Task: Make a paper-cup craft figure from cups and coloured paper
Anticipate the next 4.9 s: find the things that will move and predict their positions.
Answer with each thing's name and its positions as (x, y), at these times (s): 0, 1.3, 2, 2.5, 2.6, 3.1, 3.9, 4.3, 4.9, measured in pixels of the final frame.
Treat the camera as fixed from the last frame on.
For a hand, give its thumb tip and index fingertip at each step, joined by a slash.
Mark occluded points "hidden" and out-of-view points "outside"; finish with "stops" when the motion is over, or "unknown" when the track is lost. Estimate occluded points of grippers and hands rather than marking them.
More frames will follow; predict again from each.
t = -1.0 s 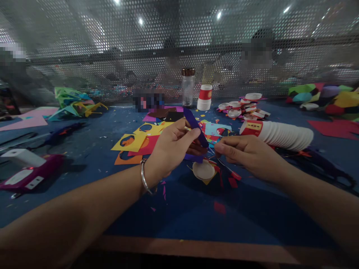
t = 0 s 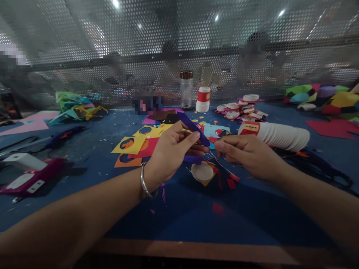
narrow purple paper strip: (194, 129) (192, 131) (192, 139) (185, 132) (181, 125) (186, 125) (238, 224) (245, 235) (242, 236)
dark-handled snips: (219, 146) (221, 144) (220, 145) (223, 139) (221, 140) (223, 138) (231, 142) (230, 146) (231, 153)
left hand: (206, 133)/(198, 134) (209, 135)/(200, 134) (212, 140)/(207, 141) (198, 135)/(193, 137) (192, 133)/(185, 133) (199, 137)/(192, 137) (231, 189)/(230, 203) (233, 206)/(224, 212) (229, 243)/(226, 220)
right hand: (211, 142)/(228, 161) (214, 141)/(230, 158) (216, 142)/(230, 160) (215, 136)/(226, 152) (213, 138)/(225, 152) (210, 142)/(223, 151) (215, 146)/(226, 151) (219, 152)/(224, 150) (222, 154)/(224, 151)

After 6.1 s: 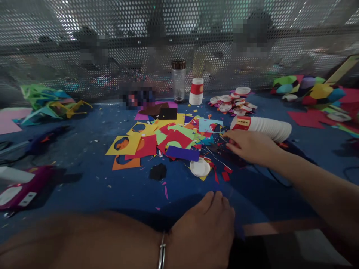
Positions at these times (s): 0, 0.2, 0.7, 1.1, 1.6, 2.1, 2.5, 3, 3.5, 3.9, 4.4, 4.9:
narrow purple paper strip: (237, 218) (236, 220) (236, 219) (233, 214) (228, 204) (227, 202) stops
translucent pen: hidden (249, 155) (255, 172) (260, 183) (268, 204) (265, 203) (263, 201) (261, 196) (262, 200) (263, 201) (265, 201) (267, 202)
left hand: (236, 240)/(232, 211) (234, 239)/(233, 211) (230, 237)/(233, 213) (229, 234)/(233, 212) (232, 231)/(233, 216) (230, 229)/(234, 208) (230, 234)/(234, 212) (230, 235)/(236, 213) (229, 234)/(235, 207) (230, 238)/(235, 209) (229, 236)/(234, 211) (228, 236)/(234, 210)
right hand: (228, 144)/(223, 140) (234, 143)/(226, 139) (259, 166)/(250, 162) unknown

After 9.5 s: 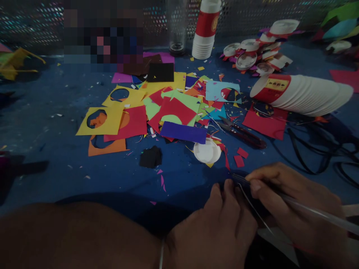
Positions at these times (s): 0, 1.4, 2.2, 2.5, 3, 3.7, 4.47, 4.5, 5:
left hand: (239, 232)/(244, 202) (237, 228)/(244, 202) stops

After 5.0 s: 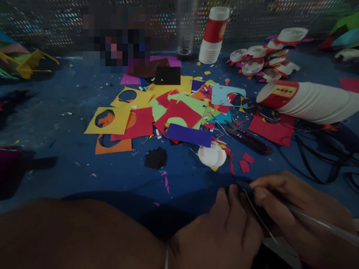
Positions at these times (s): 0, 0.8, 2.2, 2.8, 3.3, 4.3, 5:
left hand: (242, 234)/(248, 206) (243, 233)/(250, 203) (241, 233)/(250, 205) (243, 235)/(253, 205) (241, 230)/(249, 206) (238, 228)/(243, 201) (242, 231)/(251, 202)
right hand: (255, 186)/(248, 194) (253, 186)/(246, 192) (254, 186)/(246, 194) (255, 186)/(248, 196) (261, 183)/(250, 191) (264, 184)/(253, 191) (255, 187)/(248, 195)

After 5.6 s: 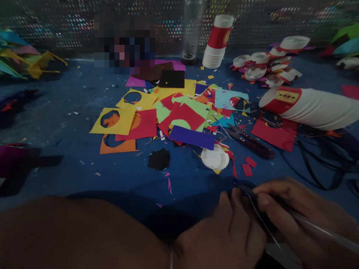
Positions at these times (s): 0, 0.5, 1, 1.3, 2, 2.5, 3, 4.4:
translucent pen: (304, 220) (305, 221) (305, 221) (305, 221) (304, 217) (306, 221) (310, 217) (318, 218)
right hand: (259, 191)/(249, 200) (258, 190)/(249, 200) (258, 190)/(249, 200) (259, 191)/(250, 198) (257, 189)/(249, 194) (260, 189)/(250, 197) (265, 188)/(259, 193) (271, 186)/(265, 195)

